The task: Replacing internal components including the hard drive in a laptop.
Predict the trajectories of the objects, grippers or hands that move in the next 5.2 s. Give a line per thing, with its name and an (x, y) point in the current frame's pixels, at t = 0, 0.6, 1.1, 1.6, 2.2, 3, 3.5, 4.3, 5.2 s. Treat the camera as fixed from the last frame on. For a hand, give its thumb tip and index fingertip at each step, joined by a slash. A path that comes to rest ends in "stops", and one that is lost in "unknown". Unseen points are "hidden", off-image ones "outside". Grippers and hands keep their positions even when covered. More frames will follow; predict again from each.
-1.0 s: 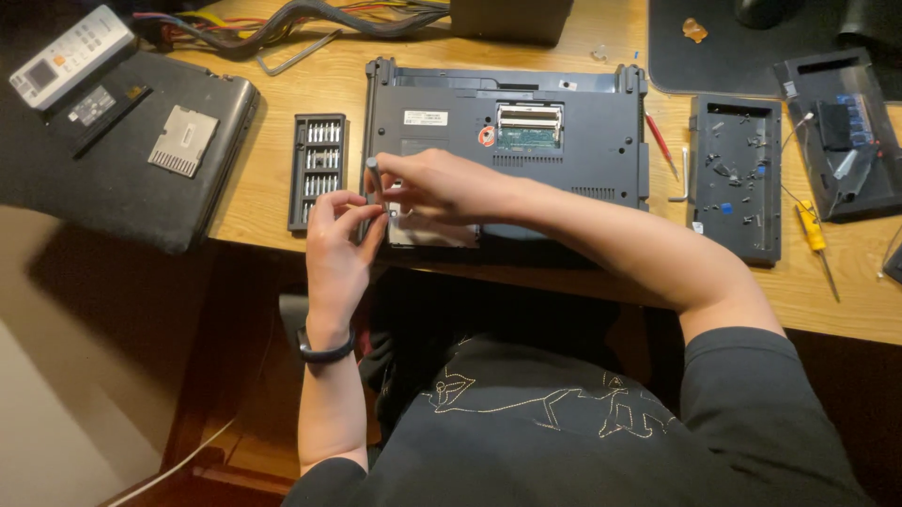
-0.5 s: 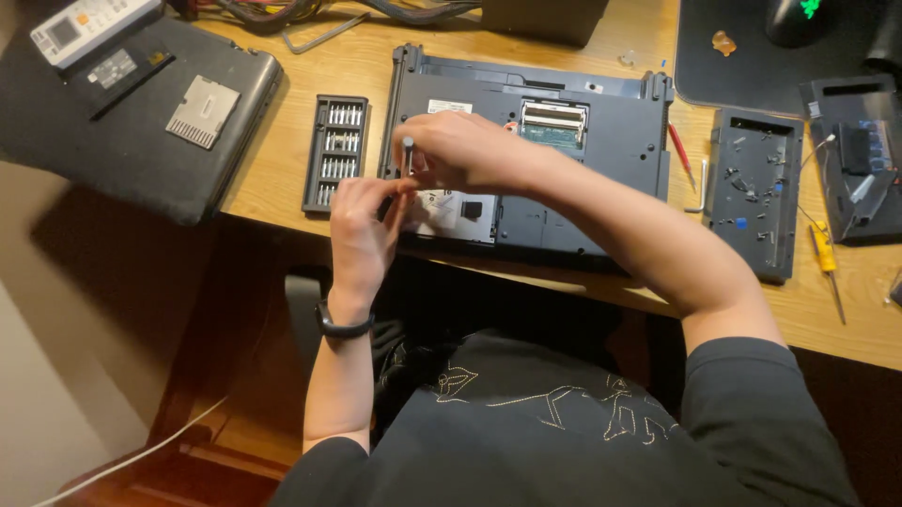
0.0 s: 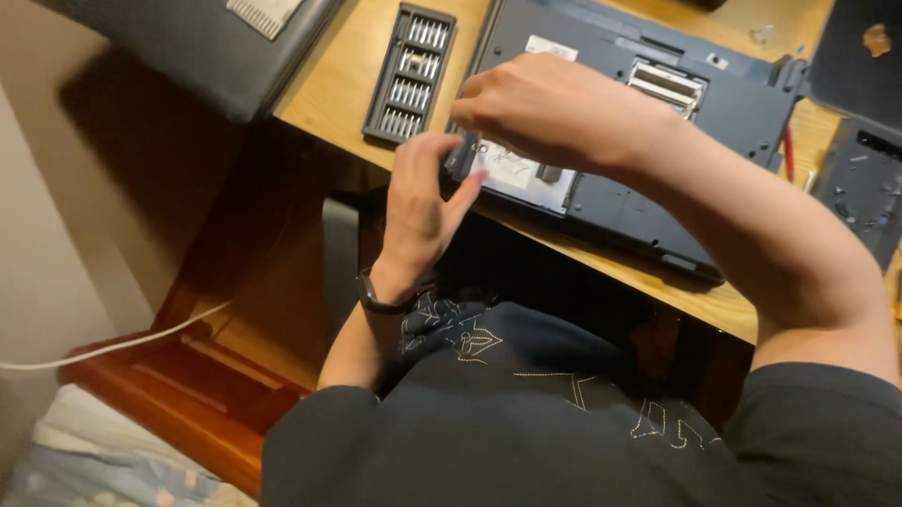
silver precision screwdriver: (489, 111) (482, 111) (483, 117) (478, 120) (477, 124) (795, 186) (819, 237) (745, 218) (733, 223)
left hand: (479, 173)/(459, 142) (477, 186)/(471, 164) (473, 187)/(466, 170) (474, 186)/(470, 169) (476, 186)/(472, 166) (532, 198)/(535, 161) (594, 225)/(611, 179) (585, 191)/(576, 188) (584, 191)/(570, 183)
right hand: (481, 132)/(485, 120) (483, 123)/(514, 99) (490, 130)/(512, 106) (483, 131)/(499, 108) (479, 129)/(517, 111) (786, 193)/(813, 170) (811, 236)/(822, 231) (751, 209)/(747, 208) (739, 212)/(734, 214)

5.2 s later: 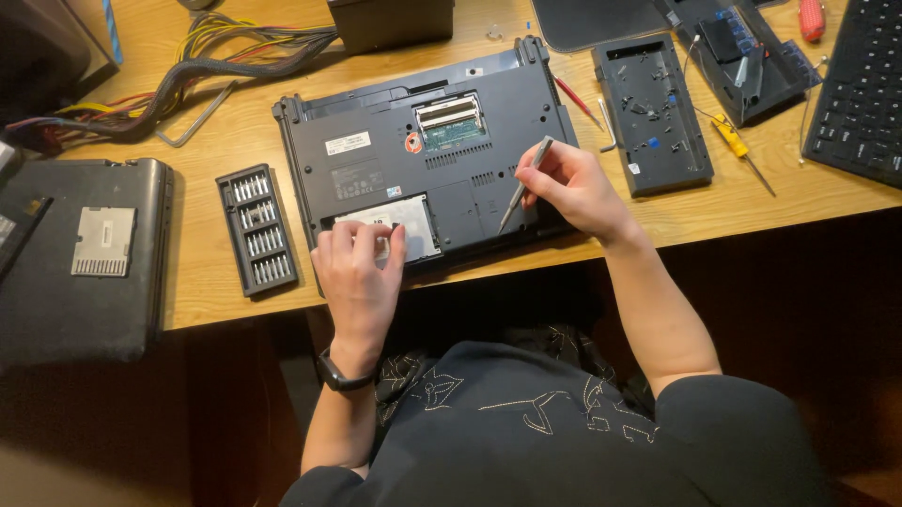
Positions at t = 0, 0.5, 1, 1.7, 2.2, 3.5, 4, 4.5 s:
silver precision screwdriver: (526, 183) (525, 183) (521, 185) (525, 191) (639, 135) (552, 123) (551, 123) (555, 130)
left hand: (402, 232)/(387, 234) (400, 232)/(388, 232) (408, 236)/(393, 225) (391, 239)/(385, 219) (403, 267)/(402, 238) (125, 232)/(98, 230) unknown
right hand: (521, 174)/(523, 176) (520, 175)/(520, 176) (517, 179)/(518, 179) (515, 193)/(508, 186) (620, 137)/(618, 126) (566, 130)/(566, 125) (562, 123)/(562, 120) (573, 134)/(563, 129)

